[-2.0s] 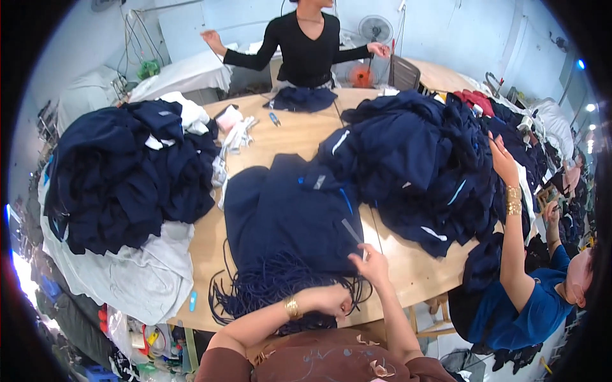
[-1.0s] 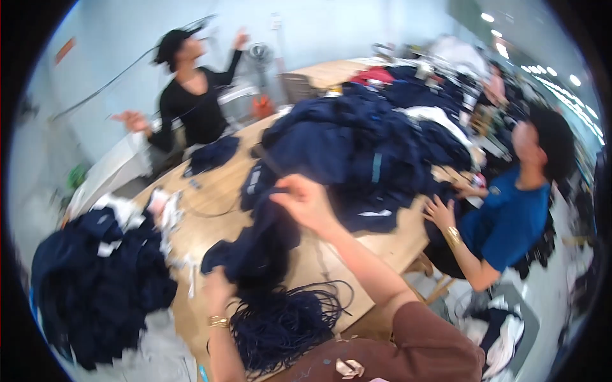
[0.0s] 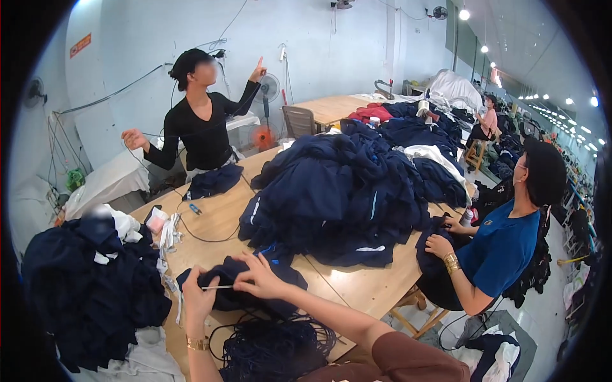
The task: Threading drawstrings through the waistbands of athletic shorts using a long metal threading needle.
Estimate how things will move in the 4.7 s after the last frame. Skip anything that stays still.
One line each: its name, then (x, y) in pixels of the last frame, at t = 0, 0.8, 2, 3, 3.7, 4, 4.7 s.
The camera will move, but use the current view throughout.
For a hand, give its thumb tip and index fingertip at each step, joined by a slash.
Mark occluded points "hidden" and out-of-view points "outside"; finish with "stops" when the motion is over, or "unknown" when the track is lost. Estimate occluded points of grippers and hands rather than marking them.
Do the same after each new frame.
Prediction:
navy shorts with blue trim: (251, 289) (247, 296) (241, 303) (233, 244) (244, 289) (258, 281) (268, 293)
long metal threading needle: (220, 287) (259, 251) (253, 289) (276, 250) (243, 266) (272, 211) (255, 233)
navy drawstring: hidden hidden (292, 286) hidden (290, 287) (305, 292) (299, 285)
left hand: (215, 278)/(205, 276) (213, 293)/(206, 296) (201, 287)/(203, 291) (208, 212)/(209, 214) (239, 255)/(224, 247) (223, 277)/(213, 267) (263, 278)/(259, 272)
right hand: (238, 288)/(240, 288) (270, 253)/(271, 254) (268, 285)/(278, 285) (296, 265)/(292, 270) (264, 268)/(271, 270) (289, 231)/(292, 237) (272, 247)/(277, 255)

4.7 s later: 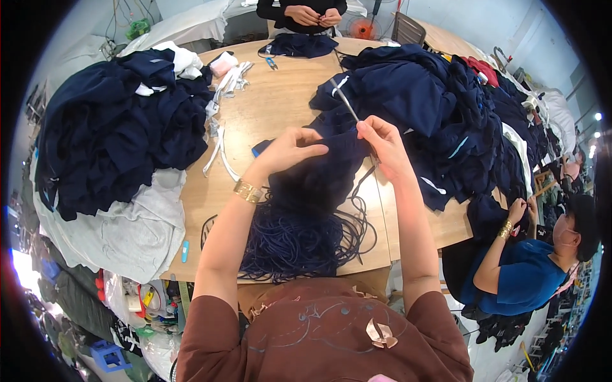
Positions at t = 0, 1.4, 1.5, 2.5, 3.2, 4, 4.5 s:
navy shorts with blue trim: (320, 172) (308, 175) (312, 173) (333, 162) (321, 177) (317, 175) (323, 178)
long metal threading needle: (345, 101) (330, 156) (331, 158) hidden (370, 219) hidden hidden
navy drawstring: (363, 179) (373, 196) (373, 192) (400, 211) hidden hidden hidden
left hand: (327, 153)/(324, 146) (287, 140)/(279, 141) (291, 142)/(283, 142) (267, 165)/(264, 155) (317, 234)/(295, 223) (329, 233)/(312, 225) (300, 212)/(294, 199)
right hand: (357, 123)/(357, 135) (351, 160)/(369, 170) (350, 162)/(369, 171) (397, 180)/(413, 186) (366, 226)/(363, 221) (343, 226)/(347, 205) (383, 203)/(386, 188)

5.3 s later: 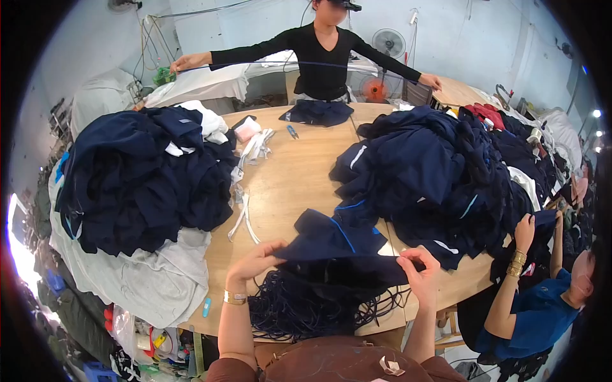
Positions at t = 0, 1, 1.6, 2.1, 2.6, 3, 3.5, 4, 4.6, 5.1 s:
navy shorts with blue trim: (337, 250) (336, 257) (332, 258) (337, 259) (342, 247) (376, 256) (356, 262) (371, 266) (363, 263) (353, 259)
left hand: (288, 265)/(293, 247) (334, 295)/(326, 288) (343, 282)/(335, 275) (320, 265)/(306, 260) (285, 225)/(271, 226) (352, 263)/(347, 258) (315, 240)/(321, 220) (336, 280)/(317, 273) (341, 290)/(325, 282) (344, 289)/(340, 285)
right hand: (397, 260)/(401, 256) (365, 294)/(357, 277) (353, 267)/(349, 249) (354, 255)/(354, 255) (410, 241)/(412, 234) (425, 265)/(434, 251) (393, 282)/(393, 269) (417, 262)/(419, 257) (399, 270)/(399, 266) (350, 295)/(348, 268)

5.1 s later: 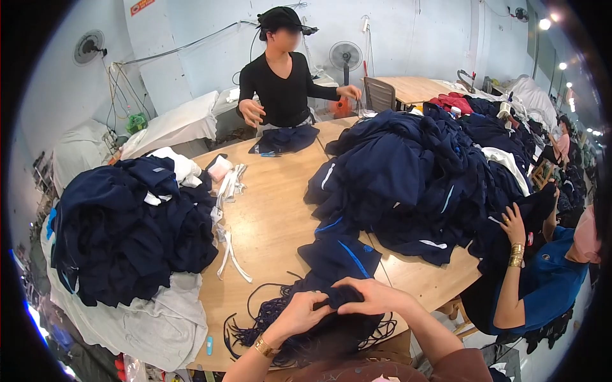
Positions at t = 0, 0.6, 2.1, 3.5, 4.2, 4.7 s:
navy shorts with blue trim: (337, 277) (304, 254) (341, 281) (320, 282) (308, 264) (296, 240)
left hand: (334, 308)/(330, 304) (229, 224)/(219, 233) (325, 308)/(318, 300) (301, 264)/(294, 261) (241, 242)/(231, 246) (255, 185)/(241, 183)
right hand: (339, 312)/(334, 287) (378, 259)/(379, 221) (375, 255)/(388, 260) (308, 268)/(309, 210) (385, 249)/(381, 215) (359, 255)/(352, 221)

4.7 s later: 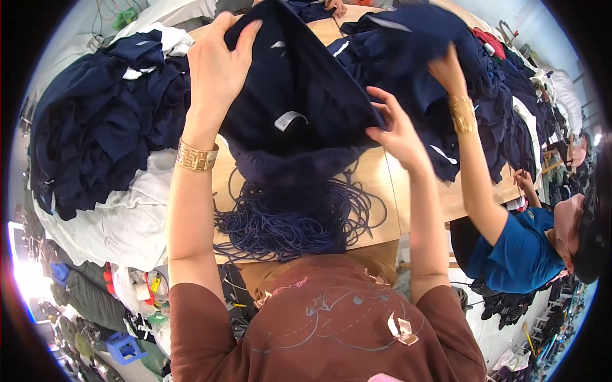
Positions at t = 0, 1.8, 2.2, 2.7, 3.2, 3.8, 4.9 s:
navy shorts with blue trim: (296, 100) (330, 182) (333, 178) (324, 149) (347, 151) (343, 178) (347, 175)
left hand: (255, 26)/(236, 26) (338, 178)/(306, 167) (323, 146)/(311, 139) (319, 115)/(304, 105) (259, 150)/(263, 139) (351, 180)/(329, 175) (336, 160)/(328, 145)
right hand: (368, 136)/(366, 95) (383, 153)/(388, 136) (381, 145)/(367, 89) (370, 163)/(377, 99) (438, 127)/(441, 132) (400, 167)/(393, 146) (373, 163)/(374, 157)

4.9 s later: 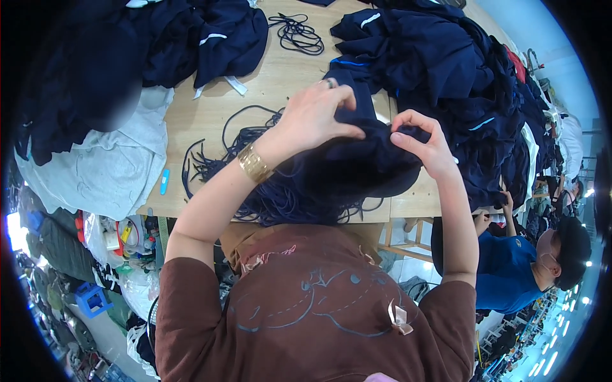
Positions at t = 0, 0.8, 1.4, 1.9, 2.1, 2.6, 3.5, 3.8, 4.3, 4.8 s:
navy shorts with blue trim: (359, 148) (362, 154) (371, 141) (367, 147) (364, 152) (363, 156) (355, 84) (329, 83) (333, 98) (327, 101)
long metal threading needle: hidden hidden hidden hidden hidden hidden hidden hidden (297, 14) (248, 9)
left hand: (350, 130)/(344, 112) (365, 148)/(371, 146) (333, 118)/(353, 112) (359, 132)/(351, 128) (367, 137)/(357, 137) (372, 142)/(360, 142) outside/(323, 8) outside/(230, 1) outside/(290, 4) (245, 1)/(261, 8)
right hand: (391, 143)/(392, 136) (410, 170)/(399, 146) (430, 145)/(429, 141) (420, 152)/(421, 149) (414, 153)/(416, 149) (415, 160)/(412, 153) (379, 100)/(412, 66) (422, 105)/(424, 95) (350, 111)/(360, 82) (366, 108)/(374, 99)

